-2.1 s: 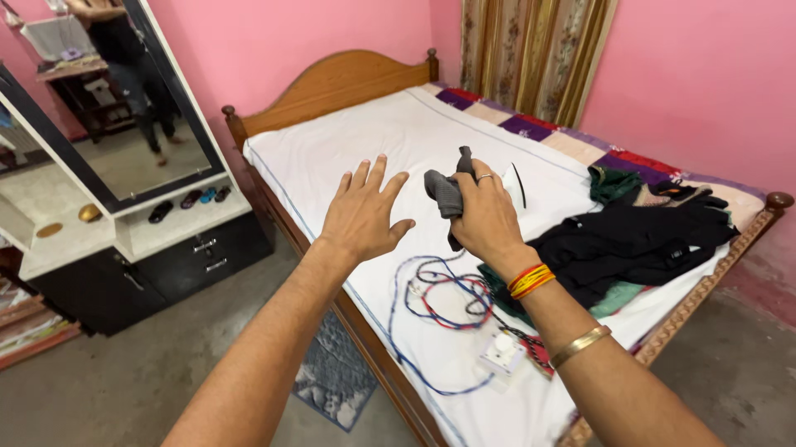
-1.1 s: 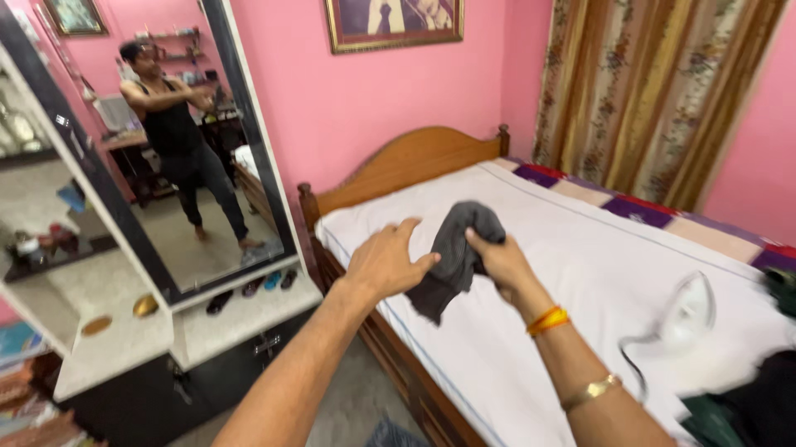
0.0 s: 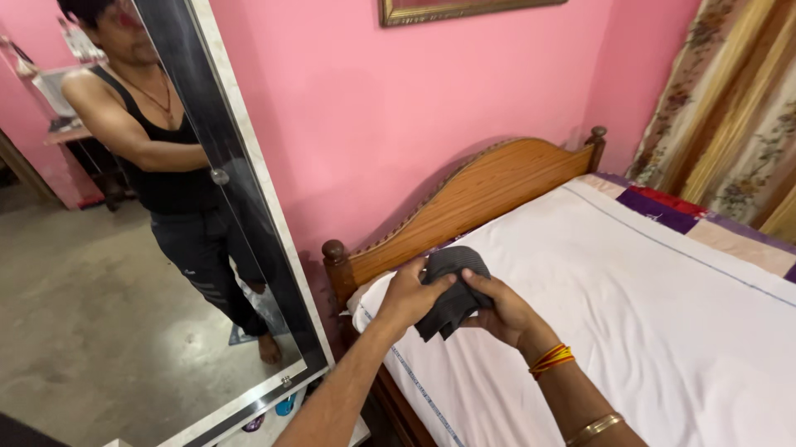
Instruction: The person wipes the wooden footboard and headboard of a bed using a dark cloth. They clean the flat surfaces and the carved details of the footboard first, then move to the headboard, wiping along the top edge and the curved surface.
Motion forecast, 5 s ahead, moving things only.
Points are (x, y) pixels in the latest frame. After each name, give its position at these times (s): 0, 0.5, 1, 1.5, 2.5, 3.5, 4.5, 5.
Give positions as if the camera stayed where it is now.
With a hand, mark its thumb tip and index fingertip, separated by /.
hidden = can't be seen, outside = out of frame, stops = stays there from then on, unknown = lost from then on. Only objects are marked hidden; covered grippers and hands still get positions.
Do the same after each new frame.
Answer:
dark grey cloth: (453, 288) (355, 210) (388, 221) (356, 255) (351, 259) (338, 265) (328, 251) (324, 248)
left hand: (453, 276)/(443, 262) (350, 200)/(350, 201) (341, 258)/(330, 254) (328, 239)/(323, 247) (327, 232)/(320, 245) (330, 232)/(323, 246) (313, 221)/(315, 237) (310, 219)/(313, 237)
right hand: (469, 271)/(449, 269) (355, 195)/(355, 203) (391, 226)/(388, 210) (364, 260)/(353, 244) (365, 264)/(348, 250) (351, 268)/(335, 255) (330, 258)/(327, 246) (321, 254)/(318, 238)

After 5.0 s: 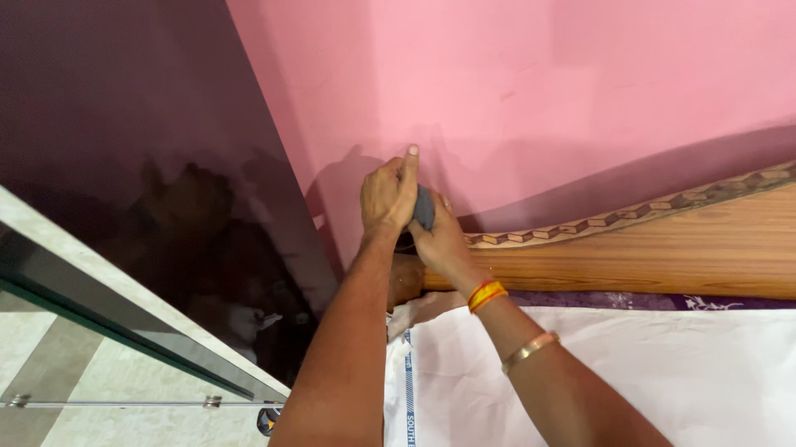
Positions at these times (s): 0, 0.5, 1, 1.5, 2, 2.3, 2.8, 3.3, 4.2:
dark grey cloth: (423, 209) (415, 254) (455, 250) (496, 246) (539, 241) (456, 250) (522, 269) (551, 247) (666, 214)
left hand: (414, 148)/(413, 181) (427, 182)/(430, 183) (431, 178)/(429, 179) (438, 181)/(429, 181) (428, 200)/(423, 186) (423, 198)/(412, 192) (431, 194)/(422, 186) (426, 194)/(419, 189) (551, 202)/(528, 225)
right hand: (411, 219)/(420, 187) (427, 284)/(393, 262) (391, 308)/(371, 285) (365, 325)/(338, 309) (548, 269)/(518, 249) (468, 284)/(444, 253) (536, 292)/(507, 272) (577, 273)/(537, 254) (627, 246)/(669, 204)

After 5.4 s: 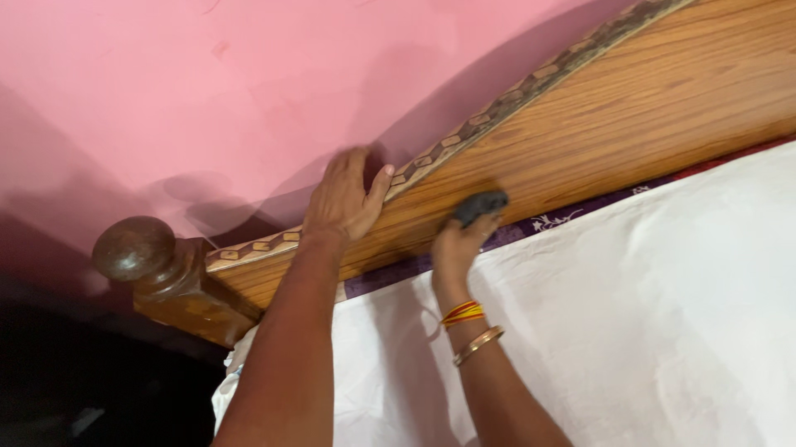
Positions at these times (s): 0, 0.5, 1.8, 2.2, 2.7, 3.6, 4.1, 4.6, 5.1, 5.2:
dark grey cloth: (478, 207) (505, 181) (503, 186) (457, 147) (516, 88) (635, 15) (629, 58) outside (580, 15) (522, 56)
left hand: (389, 166)/(365, 148) (402, 200)/(410, 147) (405, 223)/(417, 152) (411, 225)/(405, 153) (411, 222)/(411, 154) (404, 206)/(396, 168) (419, 225)/(406, 204) (482, 118)/(444, 105) (470, 69)/(447, 86) (470, 83)/(452, 95)
right hand: (455, 220)/(497, 203) (484, 201)/(524, 176) (481, 206)/(516, 170) (456, 184)/(442, 134) (502, 127)/(495, 101) (630, 68)/(616, 13) (619, 106)/(618, 37) (574, 26)/outside (566, 48)/outside (519, 107)/(505, 52)

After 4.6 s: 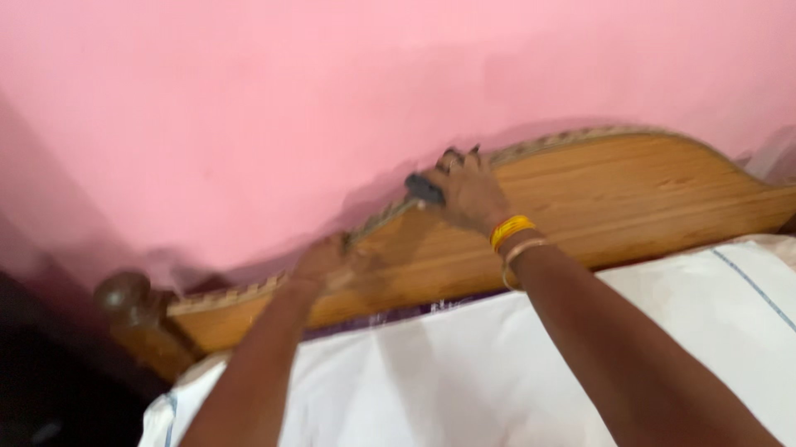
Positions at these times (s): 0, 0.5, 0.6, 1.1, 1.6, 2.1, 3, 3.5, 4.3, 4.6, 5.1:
dark grey cloth: (433, 183) (422, 194) (389, 215) (426, 243) (438, 250) (445, 283) (399, 289) (467, 288) (416, 288) (494, 263) (435, 274)
left hand: (370, 252)/(353, 238) (367, 216)/(361, 223) (364, 226)/(362, 230) (371, 225)/(371, 230) (377, 226)/(374, 219) (373, 227)/(371, 224) (372, 228)/(370, 227) (367, 228)/(365, 228) (413, 247)/(444, 225) (420, 254)/(444, 222) (417, 266)/(436, 228)
right hand: (422, 199)/(427, 170) (415, 213)/(411, 184) (391, 247)/(375, 212) (394, 272)/(420, 236) (410, 276)/(423, 247) (428, 302)/(433, 278) (397, 322)/(386, 292) (448, 304)/(467, 279) (409, 318)/(399, 288) (468, 289)/(476, 259) (427, 311)/(413, 281)

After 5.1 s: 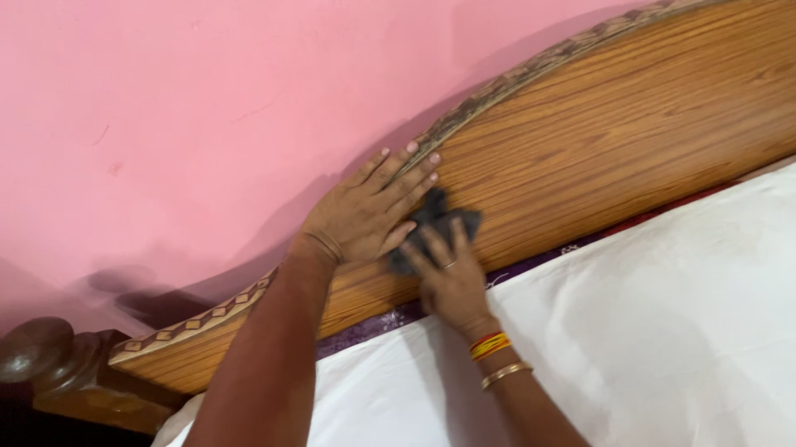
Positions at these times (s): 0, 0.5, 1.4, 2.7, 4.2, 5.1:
dark grey cloth: (434, 231) (435, 219) (449, 207) (461, 179) (548, 65) (534, 61)
left hand: (411, 226)/(430, 174) (421, 235)/(432, 170) (425, 236)/(436, 171) (429, 234)/(440, 157) (494, 170)/(455, 70) (469, 185)/(489, 87)
right hand: (429, 276)/(408, 243) (396, 281)/(398, 236) (421, 261)/(419, 227) (429, 235)/(418, 191) (542, 102)/(535, 61) (534, 104)/(516, 68)

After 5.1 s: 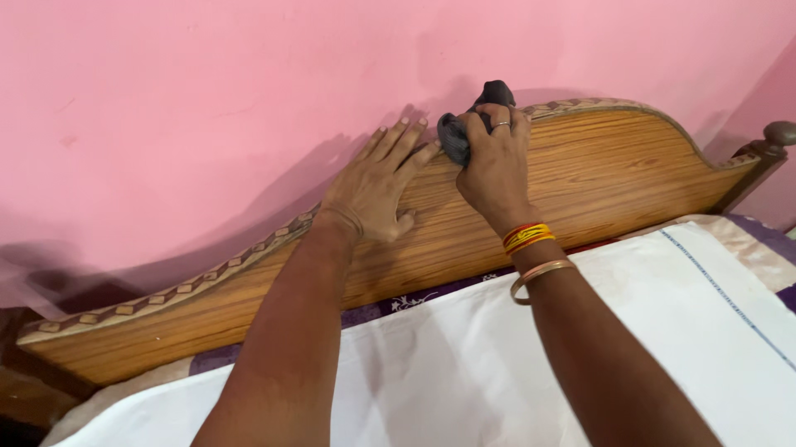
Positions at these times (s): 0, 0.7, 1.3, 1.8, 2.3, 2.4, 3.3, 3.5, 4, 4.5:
dark grey cloth: (473, 120) (481, 124) (492, 164) (432, 182) (436, 195) (424, 211) (489, 232) (442, 251) (480, 253) (465, 226)
left hand: (412, 217)/(435, 136) (413, 217)/(438, 141) (416, 215)/(438, 139) (433, 222)/(436, 138) (426, 222)/(433, 139) (424, 222)/(435, 139) (413, 217)/(428, 137) stops
right hand: (471, 155)/(458, 123) (471, 161)/(469, 120) (476, 212)/(484, 156) (420, 231)/(406, 194) (398, 244)/(426, 189) (398, 258)/(410, 206) (460, 240)/(491, 221) (402, 255)/(444, 243) (461, 244)/(496, 244) (426, 236)/(470, 213)

